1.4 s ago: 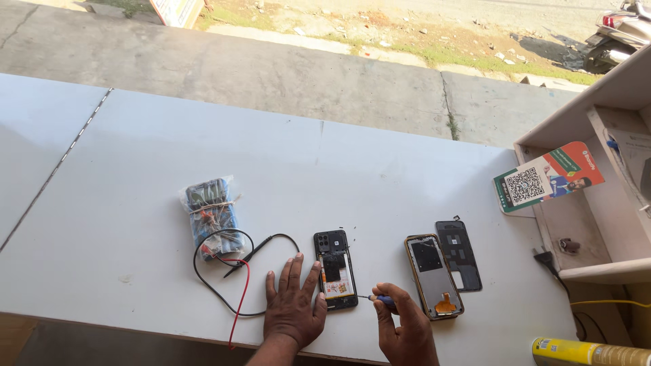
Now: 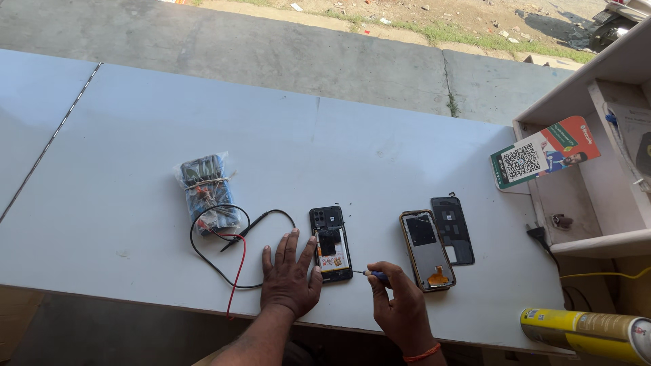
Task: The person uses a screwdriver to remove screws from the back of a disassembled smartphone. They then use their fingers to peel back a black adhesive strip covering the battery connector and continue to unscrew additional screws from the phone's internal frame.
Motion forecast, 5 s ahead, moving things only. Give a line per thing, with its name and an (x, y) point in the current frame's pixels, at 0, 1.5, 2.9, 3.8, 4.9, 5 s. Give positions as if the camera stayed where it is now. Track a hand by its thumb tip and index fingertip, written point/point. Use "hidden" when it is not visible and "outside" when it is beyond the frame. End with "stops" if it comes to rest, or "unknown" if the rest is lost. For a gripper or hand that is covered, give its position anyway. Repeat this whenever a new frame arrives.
small blue-handled screwdriver: (374, 273) (365, 265) (366, 265) (377, 260) (359, 215) (359, 215)
right hand: (369, 279)/(374, 266) (352, 264)/(361, 256) (351, 273)/(363, 258) (364, 257)/(378, 237) (360, 217)/(361, 216) (360, 217)/(362, 216)

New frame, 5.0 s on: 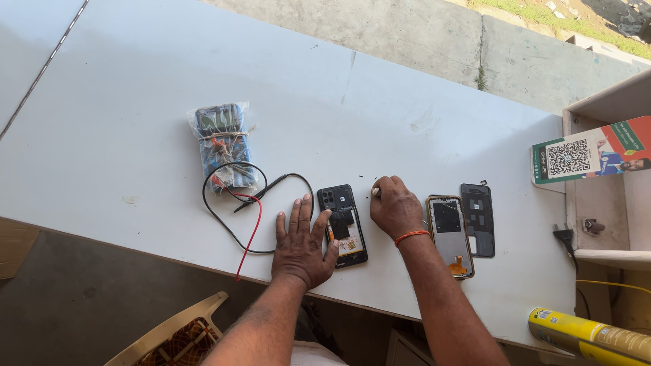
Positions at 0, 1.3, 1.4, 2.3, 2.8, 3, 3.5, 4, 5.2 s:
small blue-handled screwdriver: (375, 190) (356, 205) (356, 206) (354, 209) (356, 218) (357, 223) (356, 221) (357, 223) (393, 194)
right hand: (377, 192)/(379, 191) (350, 208)/(350, 204) (348, 208)/(349, 205) (354, 210)/(349, 207) (355, 218)/(347, 209) (354, 224)/(348, 211) (353, 223)/(347, 211) (353, 222)/(346, 210) (395, 187)/(390, 184)

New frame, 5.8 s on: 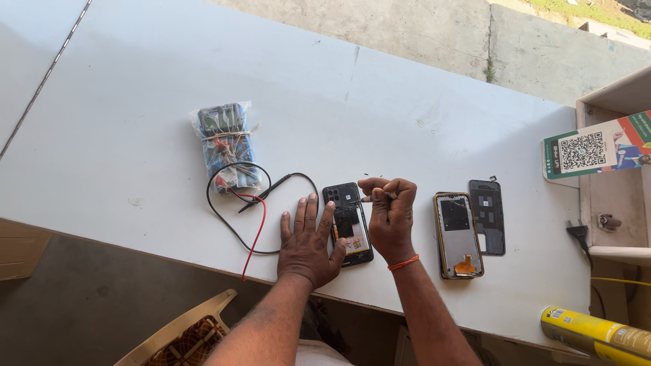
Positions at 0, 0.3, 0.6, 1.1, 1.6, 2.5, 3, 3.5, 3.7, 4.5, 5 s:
small blue-handled screwdriver: (376, 197) (374, 200) (374, 200) (342, 207) (355, 200) (354, 197) (359, 197) (357, 201) (382, 197) (374, 193) (368, 201)
right hand: (376, 189)/(385, 188) (378, 191)/(386, 190) (372, 193)/(382, 192) (352, 209)/(345, 201) (343, 198)/(359, 200) (349, 194)/(355, 195) (344, 199)/(358, 196) (348, 203)/(354, 197) (379, 190)/(391, 177) (370, 198)/(375, 199) (363, 206)/(363, 204)

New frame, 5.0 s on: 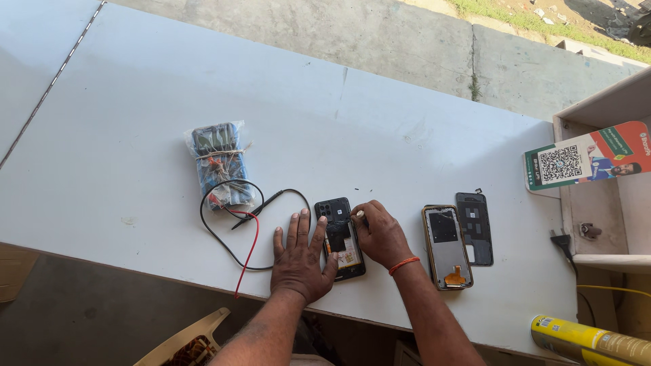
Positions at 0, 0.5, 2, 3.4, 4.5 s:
small blue-handled screwdriver: (360, 215) (356, 218) (361, 211) (376, 217) (374, 216)
right hand: (355, 219)/(355, 217) (351, 219)/(352, 218) (350, 216)/(351, 213) (377, 214)/(386, 202) (376, 212)/(384, 205)

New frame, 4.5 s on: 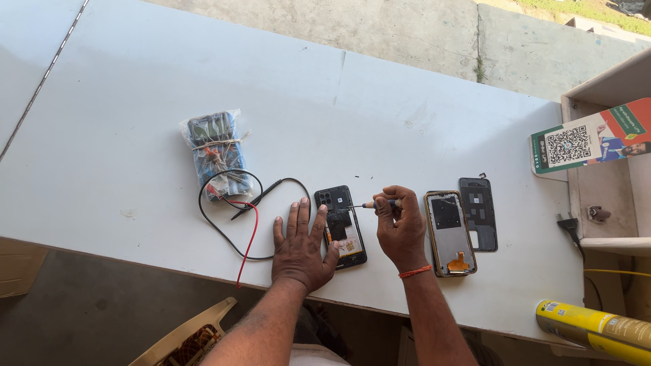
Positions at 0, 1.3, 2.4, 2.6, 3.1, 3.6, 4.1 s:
small blue-handled screwdriver: (375, 204) (350, 201) (355, 204) (349, 207) (354, 199) (349, 199) (355, 199)
left hand: (334, 244)/(321, 206) (333, 244)/(320, 206) (334, 240)/(318, 204) (332, 241)/(317, 206) (342, 228)/(328, 191) (337, 211)/(328, 185) (342, 227)/(328, 190)
right hand: (377, 200)/(385, 192) (343, 200)/(354, 196) (348, 201)/(357, 193) (346, 206)/(351, 199) (344, 199)/(353, 194) stops

